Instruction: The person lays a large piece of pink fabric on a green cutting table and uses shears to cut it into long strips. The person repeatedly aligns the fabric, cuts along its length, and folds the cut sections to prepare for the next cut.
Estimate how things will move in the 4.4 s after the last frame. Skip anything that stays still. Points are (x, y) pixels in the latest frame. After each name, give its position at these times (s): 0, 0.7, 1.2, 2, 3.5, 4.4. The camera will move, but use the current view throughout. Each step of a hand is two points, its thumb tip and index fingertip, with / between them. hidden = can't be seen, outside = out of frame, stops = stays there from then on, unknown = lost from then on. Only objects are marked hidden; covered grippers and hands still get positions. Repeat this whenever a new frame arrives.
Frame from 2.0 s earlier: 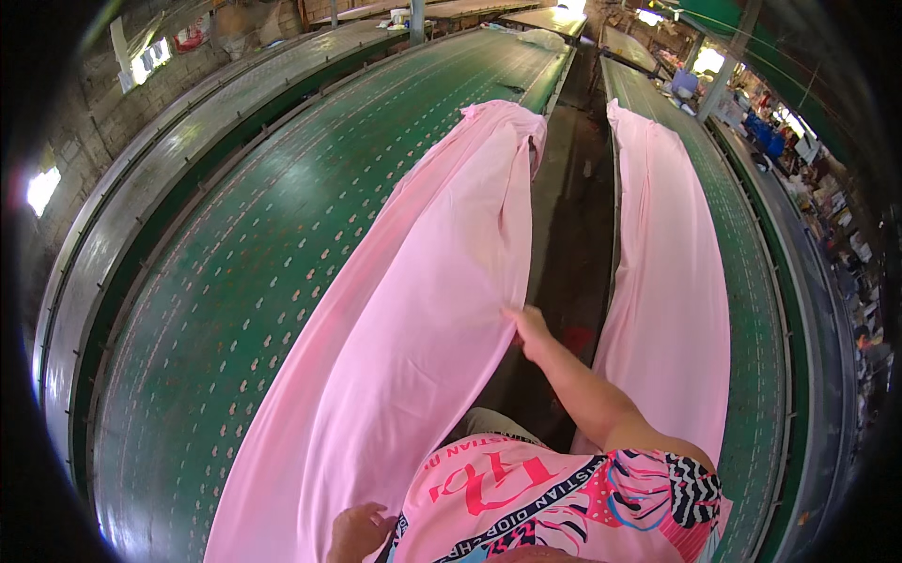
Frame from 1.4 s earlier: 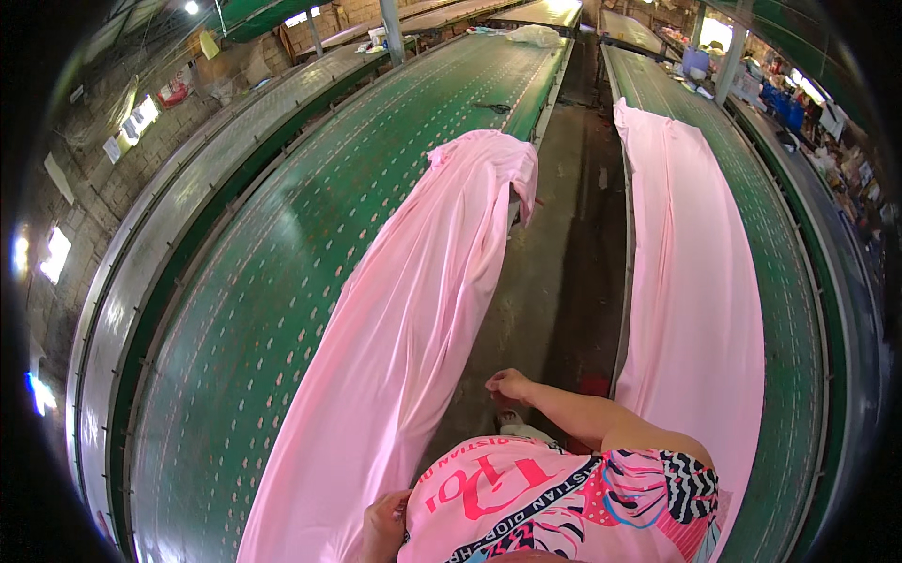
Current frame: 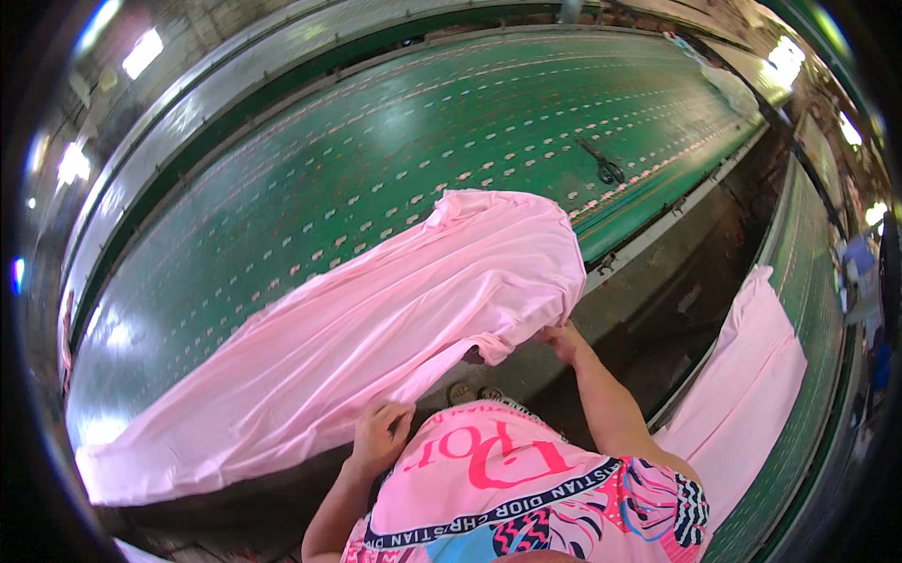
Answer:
pink fabric sheet: (381, 335) (358, 344) (364, 352) (351, 370) (379, 318) (379, 318)
left hand: (412, 416)/(411, 407) (411, 380)/(405, 370) (580, 328)/(576, 299) (612, 330)/(593, 319) (569, 339)/(567, 341) (608, 337)/(600, 344)
right hand: (540, 329)/(540, 309) (589, 227)/(568, 211) (611, 270)/(577, 258) (477, 164)/(463, 175) (599, 186)/(595, 180) (616, 183)/(603, 174)

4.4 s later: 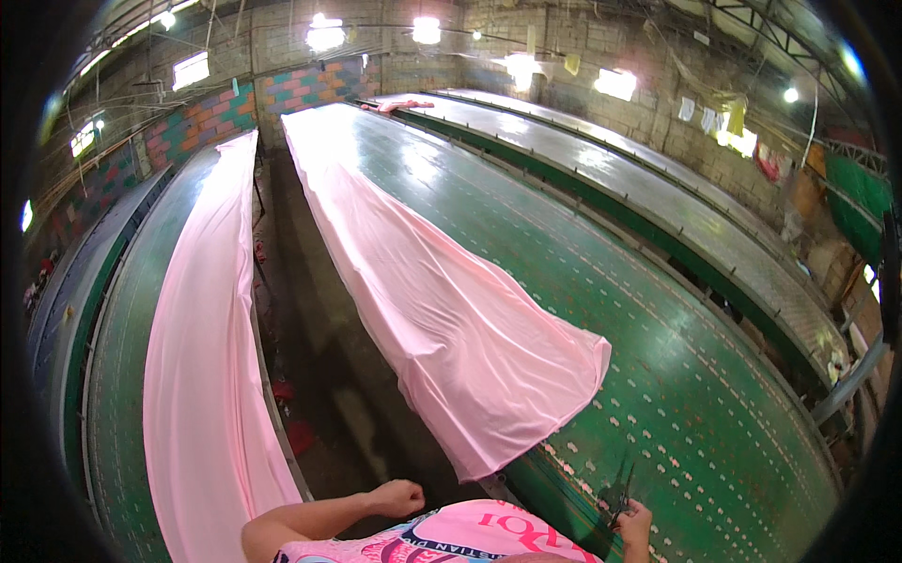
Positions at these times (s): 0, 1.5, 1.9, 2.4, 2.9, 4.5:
pink fabric sheet: (209, 359) (209, 359) (238, 526) (258, 552) outside outside
black-handled shears: (619, 493) (540, 468) (537, 527) outside outside outside
left hand: (424, 506)/(419, 503) outside outside outside outside unknown
right hand: (617, 514)/(625, 500) (555, 475)/(543, 454) (554, 542)/(541, 509) outside/(483, 543) outside outside

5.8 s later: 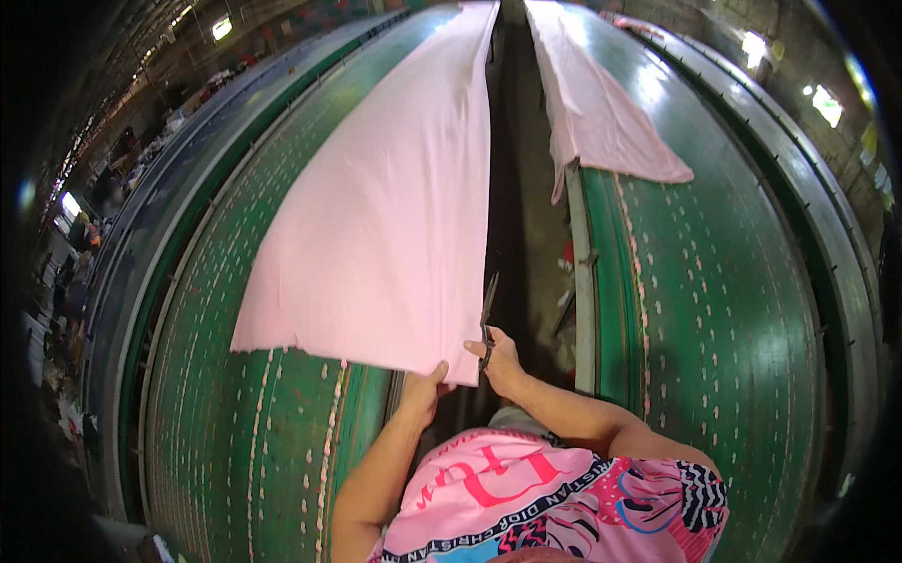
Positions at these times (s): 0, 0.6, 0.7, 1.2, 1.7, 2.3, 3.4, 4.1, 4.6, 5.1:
pink fabric sheet: (402, 218) (396, 239) (399, 240) (396, 247) (392, 249) (397, 248) stops
black-handled shears: (485, 324) (501, 353) (497, 352) (495, 346) (493, 342) (506, 337) (502, 394) (498, 389) (503, 383) (497, 392)
left hand: (446, 361)/(441, 350) (445, 358)/(451, 359) (444, 358)/(450, 358) (449, 361)/(451, 363) (449, 364)/(453, 366) (471, 353)/(480, 351) (474, 315)/(480, 323) (481, 333)/(492, 341) (488, 349)/(494, 366) (485, 359)/(489, 376)
right hand: (467, 341)/(472, 329) (485, 358)/(490, 356) (483, 356)/(486, 356) (474, 365)/(491, 352) (479, 364)/(492, 349) (492, 359)/(501, 340) (510, 415)/(492, 402) (523, 396)/(488, 403) (527, 381)/(487, 393) (515, 396)/(484, 403)

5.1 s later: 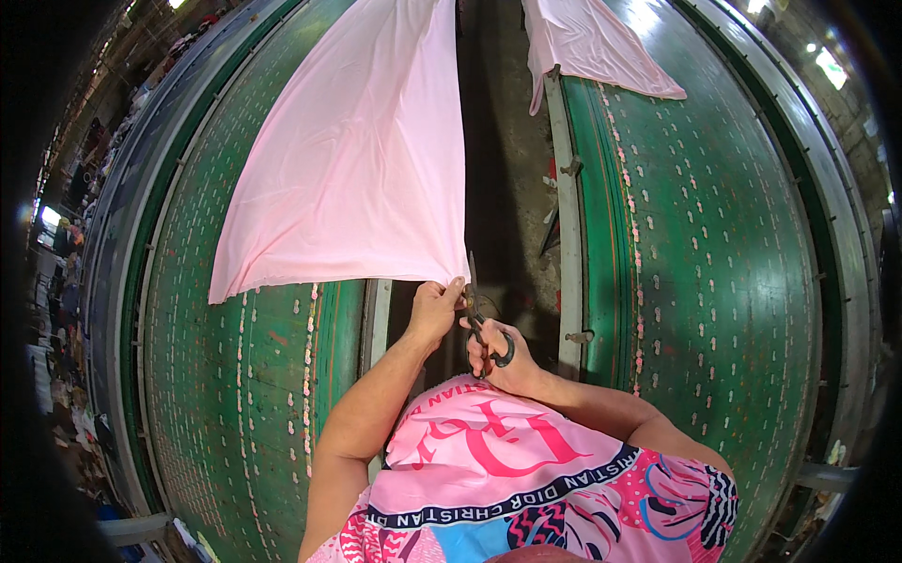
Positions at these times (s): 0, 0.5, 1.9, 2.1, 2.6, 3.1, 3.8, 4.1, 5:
pink fabric sheet: (361, 155) (364, 159) (354, 154) (353, 154) (352, 151) (358, 149) (370, 146) (374, 147) (381, 140)
black-handled shears: (475, 312) (469, 308) (432, 306) (432, 305) (422, 309) (436, 296) (459, 297) (471, 298) (471, 294)
left hand: (463, 276)/(467, 296) (459, 289)/(462, 309) (428, 290)/(453, 295) (428, 290)/(453, 294) (419, 292)/(444, 294) (414, 284)/(428, 290) (448, 262)/(447, 271) (453, 271)/(449, 280) (454, 280)/(455, 297)
right hand: (494, 317)/(463, 325) (496, 307)/(458, 320) (423, 339)/(439, 312) (422, 339)/(439, 311) (415, 344)/(432, 312) (438, 311)/(425, 309) (465, 307)/(449, 318) (507, 298)/(452, 320) (488, 297)/(454, 311)

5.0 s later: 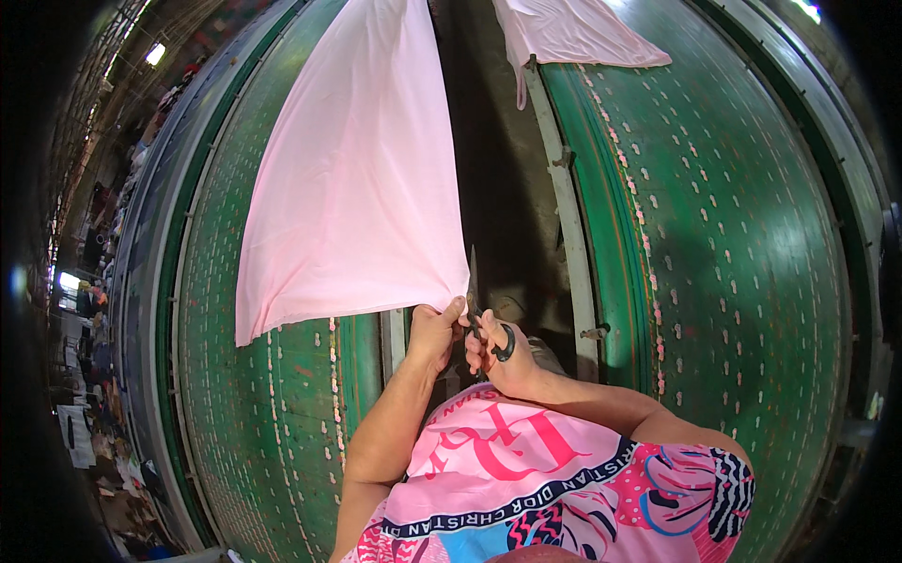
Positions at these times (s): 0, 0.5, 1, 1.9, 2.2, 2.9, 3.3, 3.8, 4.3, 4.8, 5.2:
pink fabric sheet: (364, 172) (347, 177) (345, 173) (335, 170) (321, 167) (334, 136) (331, 120) (325, 112) (329, 92) (353, 67) (342, 71)
black-handled shears: (475, 308) (452, 297) (451, 298) (435, 222) (418, 195) (416, 84) (377, 105) (381, 102) (391, 96) (411, 82) (399, 75)
left hand: (460, 295)/(462, 312) (434, 301)/(441, 310) (429, 308)/(435, 326) (388, 321)/(393, 338) (369, 330)/(375, 347) (301, 363)/(312, 371) (333, 369)/(336, 371) (313, 321)/(299, 319) (376, 136)/(365, 114) (404, 108)/(401, 105) (396, 99)/(394, 97)
right hand: (491, 310)/(462, 327) (467, 291)/(442, 310) (481, 291)/(439, 318) (456, 210)/(424, 236) (436, 177)/(417, 205) (423, 72)/(412, 91) (365, 102)/(375, 116) (367, 98)/(378, 112) (386, 90)/(392, 106) (418, 72)/(407, 93) (409, 62)/(398, 84)

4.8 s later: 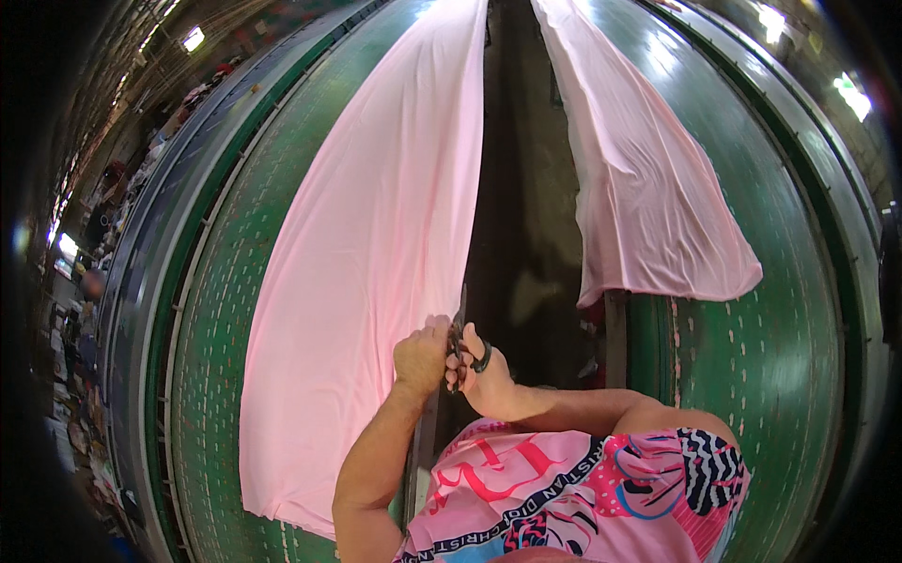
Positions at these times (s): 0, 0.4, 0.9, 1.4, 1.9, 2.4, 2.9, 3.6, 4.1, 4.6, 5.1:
pink fabric sheet: (374, 246) (356, 266) (377, 249) (379, 234) (373, 188) (381, 170) (397, 151) (415, 78) (415, 82) (424, 78) (428, 61)
black-handled shears: (459, 332) (445, 329) (479, 326) (481, 245) (478, 141) (480, 94) (493, 80) (477, 85) (479, 83) (488, 86) (485, 59)
left hand: (442, 340)/(439, 331) (434, 338)/(431, 329) (449, 327)/(454, 313) (422, 334)/(426, 319) (341, 361)/(341, 351) (340, 396)/(340, 390) (339, 395)/(334, 393) (464, 112)/(457, 102) (475, 106)/(470, 106) (480, 96)/(478, 96) (448, 100)/(449, 96)
right hand: (472, 321)/(452, 347) (463, 314)/(441, 339) (502, 322)/(466, 339) (498, 233)/(479, 253) (488, 129)/(471, 144) (489, 82)/(479, 96) (499, 71)/(488, 82) (484, 82)/(475, 93) (487, 79)/(480, 90) (493, 83)/(485, 95) (492, 54)/(485, 65)

